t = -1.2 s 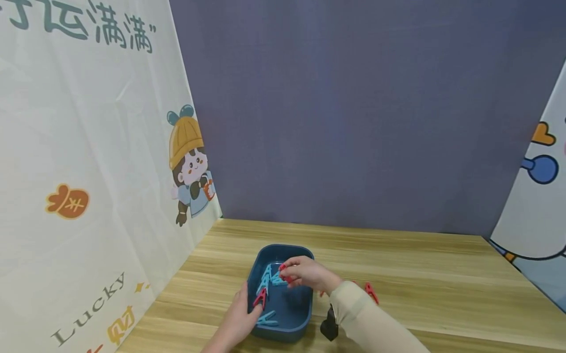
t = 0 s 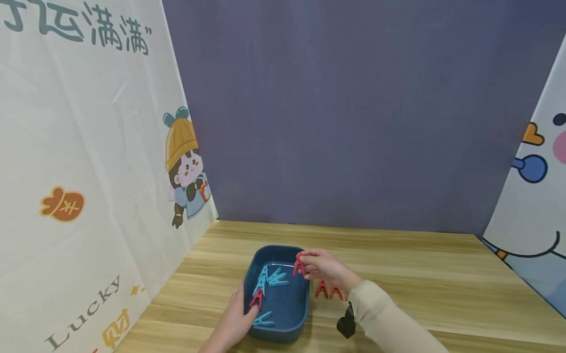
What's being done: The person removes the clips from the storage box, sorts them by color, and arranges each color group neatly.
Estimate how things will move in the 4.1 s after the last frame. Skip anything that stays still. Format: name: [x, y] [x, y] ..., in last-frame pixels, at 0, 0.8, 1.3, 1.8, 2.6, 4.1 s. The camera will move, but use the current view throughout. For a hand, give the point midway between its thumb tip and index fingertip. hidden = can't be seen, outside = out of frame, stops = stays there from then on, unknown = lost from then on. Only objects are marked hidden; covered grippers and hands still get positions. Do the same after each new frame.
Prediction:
red clothespin clip: [299, 265] [332, 261] [349, 261] [363, 266] [371, 275] [377, 287]
right hand: [300, 261] [336, 258] [352, 257] [367, 262] [375, 271] [378, 284]

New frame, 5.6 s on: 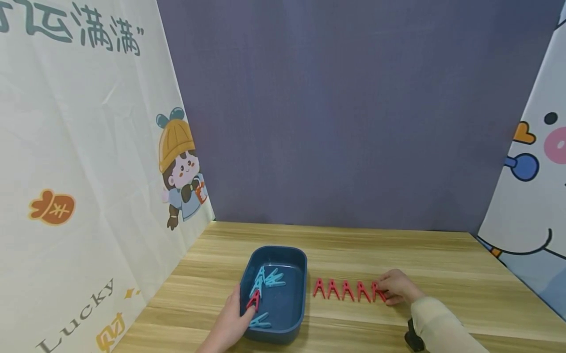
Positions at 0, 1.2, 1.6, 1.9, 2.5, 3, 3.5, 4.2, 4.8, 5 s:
right hand: [382, 290] [363, 254] [341, 244] [331, 242] [309, 245] [295, 249] [279, 257] [262, 281] [256, 294] [253, 296]

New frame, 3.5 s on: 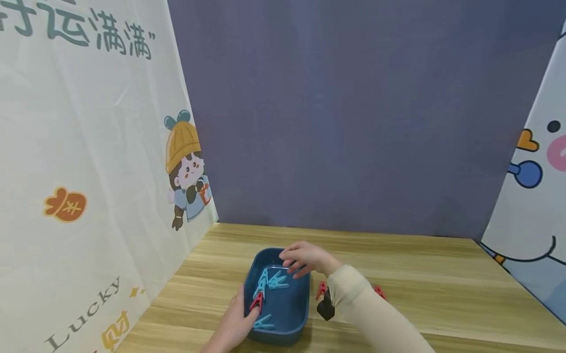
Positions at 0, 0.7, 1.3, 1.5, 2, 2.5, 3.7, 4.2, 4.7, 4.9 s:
red clothespin clip: [258, 301] [258, 301] [258, 301] [258, 301] [250, 307] [248, 310] [262, 318] [266, 304] [269, 295] [273, 291]
right hand: [282, 258] [265, 282] [258, 296] [256, 297] [250, 305] [250, 308] [252, 312] [260, 302] [266, 290] [269, 286]

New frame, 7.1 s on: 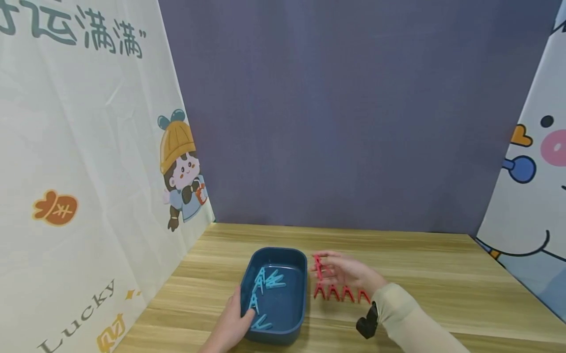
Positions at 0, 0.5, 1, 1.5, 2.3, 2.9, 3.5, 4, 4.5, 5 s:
red clothespin clip: [318, 267] [330, 264] [338, 263] [347, 263] [359, 265] [368, 266] [374, 271] [379, 275] [384, 279] [389, 283]
right hand: [318, 261] [329, 257] [338, 257] [348, 258] [363, 260] [370, 262] [378, 267] [382, 272] [386, 276] [390, 281]

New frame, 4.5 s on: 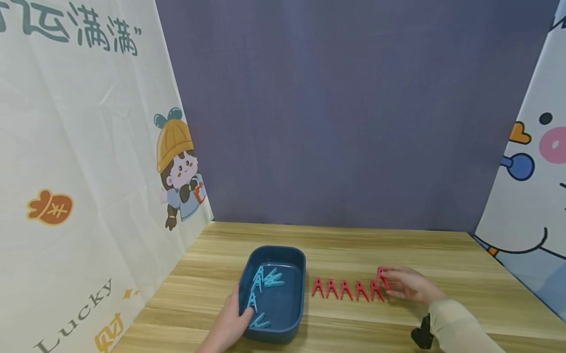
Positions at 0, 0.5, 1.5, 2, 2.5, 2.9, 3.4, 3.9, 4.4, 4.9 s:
red clothespin clip: [382, 277] [387, 281] [391, 287] stops
right hand: [384, 274] [388, 279] [393, 285] [395, 288] [397, 278] [392, 262] [377, 250] [360, 241] [342, 236] [325, 238]

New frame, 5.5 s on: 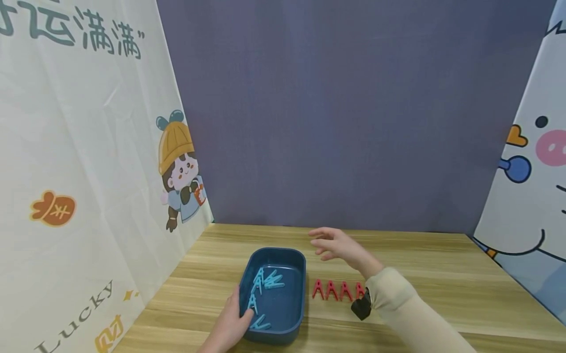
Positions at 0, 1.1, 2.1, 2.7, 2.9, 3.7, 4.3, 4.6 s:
right hand: [313, 240] [292, 250] [281, 265] [274, 274] [271, 278] [265, 293] [261, 308] [258, 314]

